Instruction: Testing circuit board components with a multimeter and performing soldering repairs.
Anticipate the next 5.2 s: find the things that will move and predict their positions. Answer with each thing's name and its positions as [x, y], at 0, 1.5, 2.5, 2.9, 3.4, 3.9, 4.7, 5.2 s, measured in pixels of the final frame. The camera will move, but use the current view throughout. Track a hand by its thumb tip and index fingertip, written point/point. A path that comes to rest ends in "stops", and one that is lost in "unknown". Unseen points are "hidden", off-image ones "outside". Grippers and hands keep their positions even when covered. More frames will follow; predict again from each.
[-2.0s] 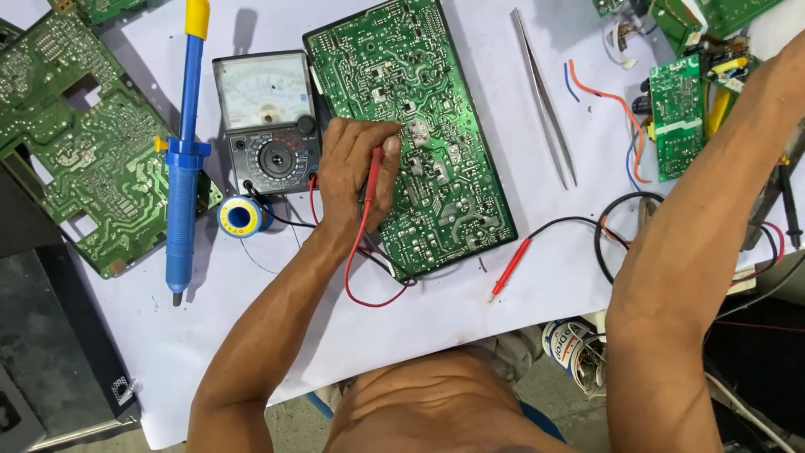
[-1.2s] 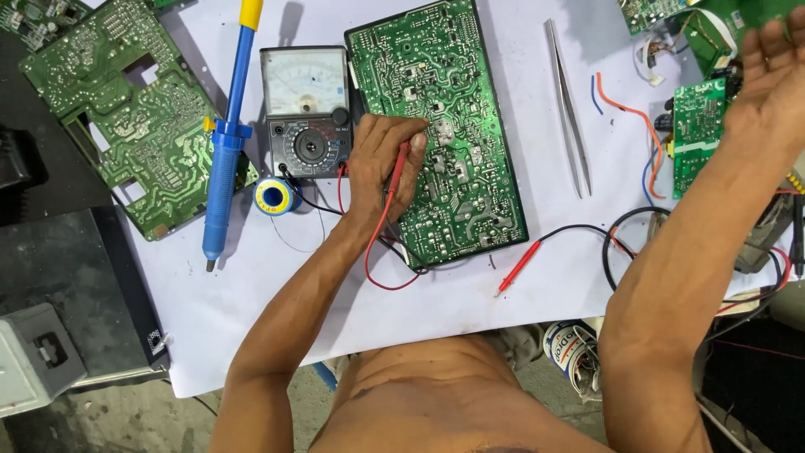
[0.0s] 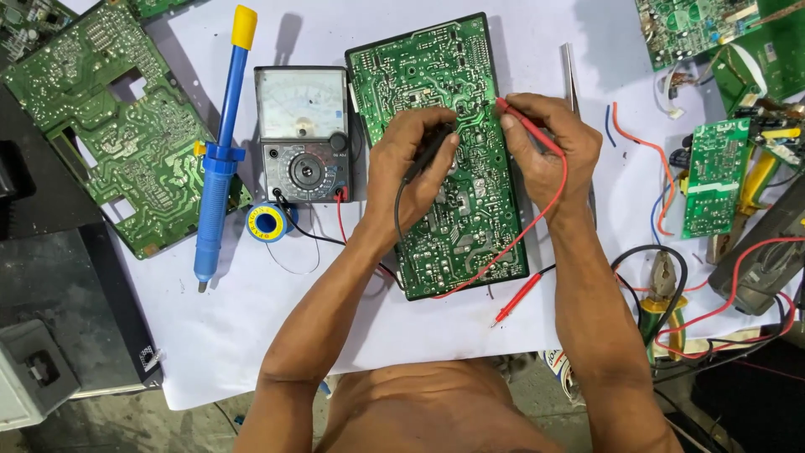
right hand: [507, 114]/[512, 100] [497, 117]/[503, 115] [492, 121]/[496, 112] [491, 121]/[496, 112] [489, 121]/[493, 110] [486, 121]/[489, 110] [492, 120]/[494, 112] [495, 118]/[496, 113]

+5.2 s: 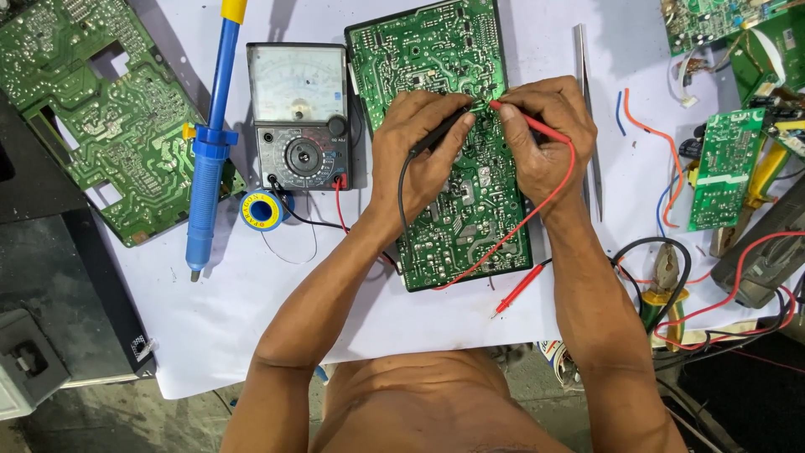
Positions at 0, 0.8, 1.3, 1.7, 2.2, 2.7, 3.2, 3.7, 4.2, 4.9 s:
red multimeter probe with red lead: [530, 122] [536, 122] [540, 120] [540, 119] [530, 118] [529, 117] [515, 127] [520, 122] [511, 126] [519, 134]
black multimeter probe: [439, 131] [441, 133] [448, 134] [441, 132] [443, 129] [443, 129] [432, 131] [422, 125] stops
right hand: [504, 105]/[505, 99] [512, 102]/[511, 102] [519, 101]/[516, 98] [514, 100]/[513, 95] [505, 100]/[506, 91] [506, 99]/[507, 93] [489, 115]/[495, 101] [493, 110]/[497, 98] [487, 112]/[490, 95] [494, 118]/[498, 108]

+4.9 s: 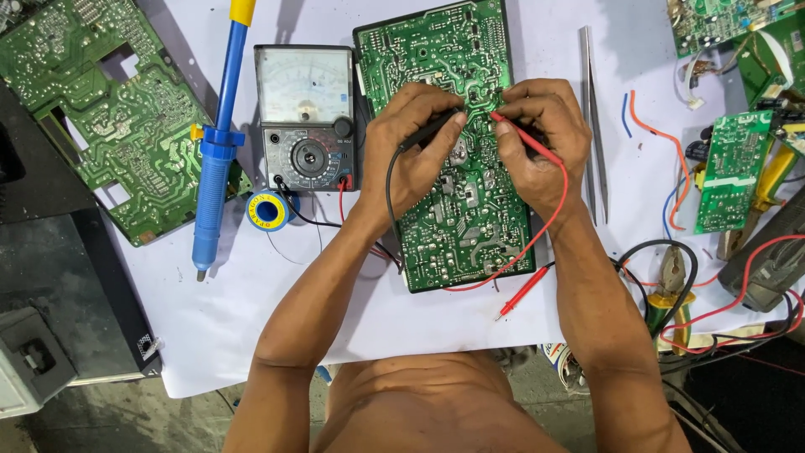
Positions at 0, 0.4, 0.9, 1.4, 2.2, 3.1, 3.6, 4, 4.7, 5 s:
red multimeter probe with red lead: [525, 136] [526, 143] [527, 143] [529, 139] [541, 141] [551, 134] [558, 135] [551, 142] [567, 135] [567, 139]
black multimeter probe: [428, 130] [430, 133] [428, 134] [433, 135] [433, 141] [446, 141] [440, 144] [435, 143] [444, 149] [444, 150]
left hand: [462, 116]/[464, 103] [465, 124]/[466, 116] [467, 126]/[470, 119] [468, 127]/[470, 116] [473, 142]/[473, 133] [481, 135]/[483, 117] [479, 142]/[480, 131] [476, 142]/[477, 129] [481, 147]/[485, 131] [481, 148]/[486, 134]
right hand: [499, 120]/[503, 110] [505, 128]/[507, 121] [504, 127]/[503, 123] [504, 125]/[506, 120] [515, 136]/[512, 133] [523, 127]/[519, 124] [530, 130]/[526, 127] [515, 142]/[511, 133] [536, 135]/[528, 127] [536, 137]/[529, 131]

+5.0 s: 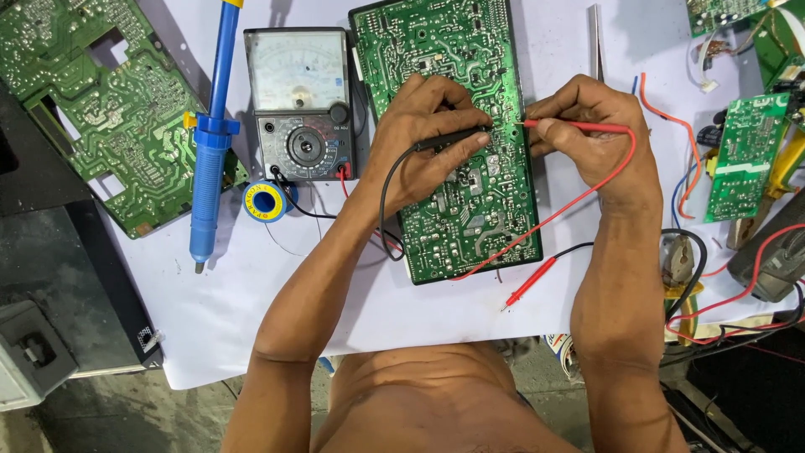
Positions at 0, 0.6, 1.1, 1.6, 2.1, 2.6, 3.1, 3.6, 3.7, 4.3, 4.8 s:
red multimeter probe with red lead: [576, 126] [565, 130] [566, 135] [563, 135] [560, 134] [554, 137] [561, 134] [562, 131] [560, 134] [560, 131] [547, 131]
black multimeter probe: [448, 138] [443, 136] [438, 139] [439, 139] [439, 139] [439, 138] [434, 137] [437, 137] [438, 136] [433, 134] [426, 128]
left hand: [487, 136]/[492, 121] [485, 139]/[490, 126] [482, 145]/[486, 136] [481, 147]/[485, 139] [483, 147]/[486, 138] [482, 147]/[484, 139] [480, 147]/[483, 139] [480, 146]/[483, 135] [481, 145]/[483, 135] [477, 143]/[479, 135] [472, 135]/[470, 131]
right hand: [545, 124]/[537, 117] [531, 133]/[523, 122] [526, 140]/[521, 133] [522, 140]/[517, 135] [521, 138]/[517, 132] [515, 143]/[511, 135] [519, 139]/[514, 131] [522, 134]/[516, 126] [521, 134]/[516, 126] [519, 135]/[513, 127] [508, 134]/[504, 128]

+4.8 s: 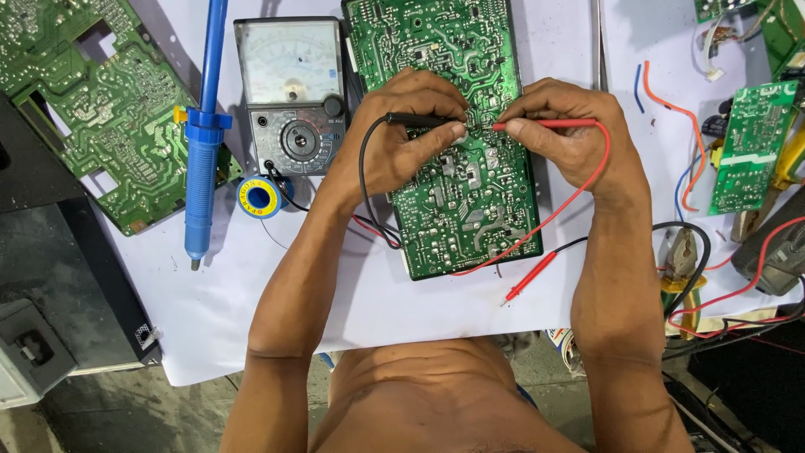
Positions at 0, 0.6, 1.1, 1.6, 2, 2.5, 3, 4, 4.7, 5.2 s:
red multimeter probe with red lead: [546, 123] [546, 120] [550, 120] [549, 125] [544, 123] [538, 127] [538, 128] [541, 130] [537, 142] [545, 119]
black multimeter probe: [420, 121] [421, 123] [415, 119] [413, 121] [419, 122] [419, 128] [428, 137] [426, 138] [419, 136] [400, 156]
left hand: [468, 128]/[466, 124] [468, 132]/[468, 124] [466, 127]/[467, 120] [465, 130]/[464, 128] [467, 131]/[468, 123] [466, 142]/[467, 133] [473, 154]/[476, 142] [470, 155]/[475, 145] [462, 154]/[466, 147] [444, 148]/[443, 130]
right hand: [505, 126]/[501, 120] [507, 121]/[501, 116] [510, 122]/[504, 114] [510, 124]/[503, 119] [506, 125]/[501, 119] [500, 129]/[496, 121] [499, 130]/[496, 122] [502, 130]/[498, 128] [499, 150]/[492, 140] [510, 110]/[509, 98]

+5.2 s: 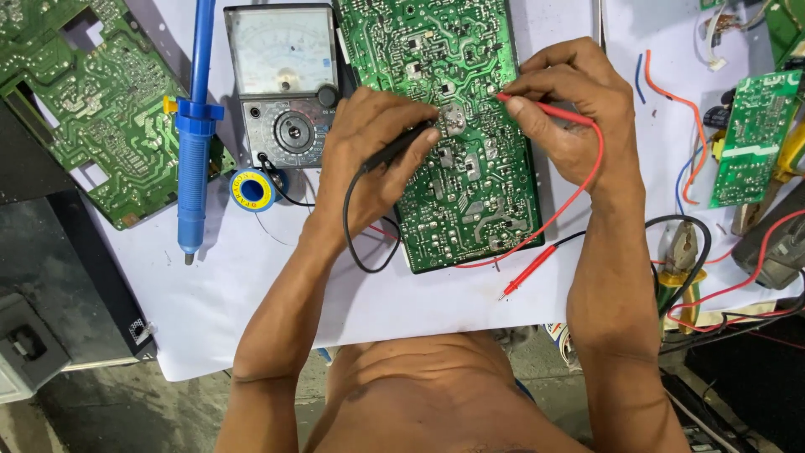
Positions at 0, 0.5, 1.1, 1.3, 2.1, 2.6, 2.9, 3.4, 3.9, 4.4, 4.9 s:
red multimeter probe with red lead: [545, 108] [516, 171] [512, 186] [511, 184] [493, 185] [491, 181] [492, 181] [478, 184] [482, 195] [477, 198] [477, 206]
black multimeter probe: [396, 146] [414, 186] [411, 195] [410, 195] [403, 197] [402, 195] [393, 195] [397, 196] [390, 201] stops
left hand: [442, 137]/[440, 118] [446, 167]/[442, 149] [443, 175]/[448, 159] [444, 177]/[446, 160] [437, 171]/[437, 157] [435, 170]/[435, 154] [428, 172]/[428, 155] [429, 171]/[429, 155] [424, 176]/[425, 163] stops
right hand: [509, 99]/[509, 87] [488, 156]/[488, 141] [488, 166]/[485, 157] [485, 167]/[486, 158] [464, 163]/[467, 153] [460, 162]/[463, 150] [460, 163]/[463, 151] [450, 163]/[453, 153] [454, 174]/[457, 162] [453, 176]/[456, 166] [451, 183]/[456, 173]

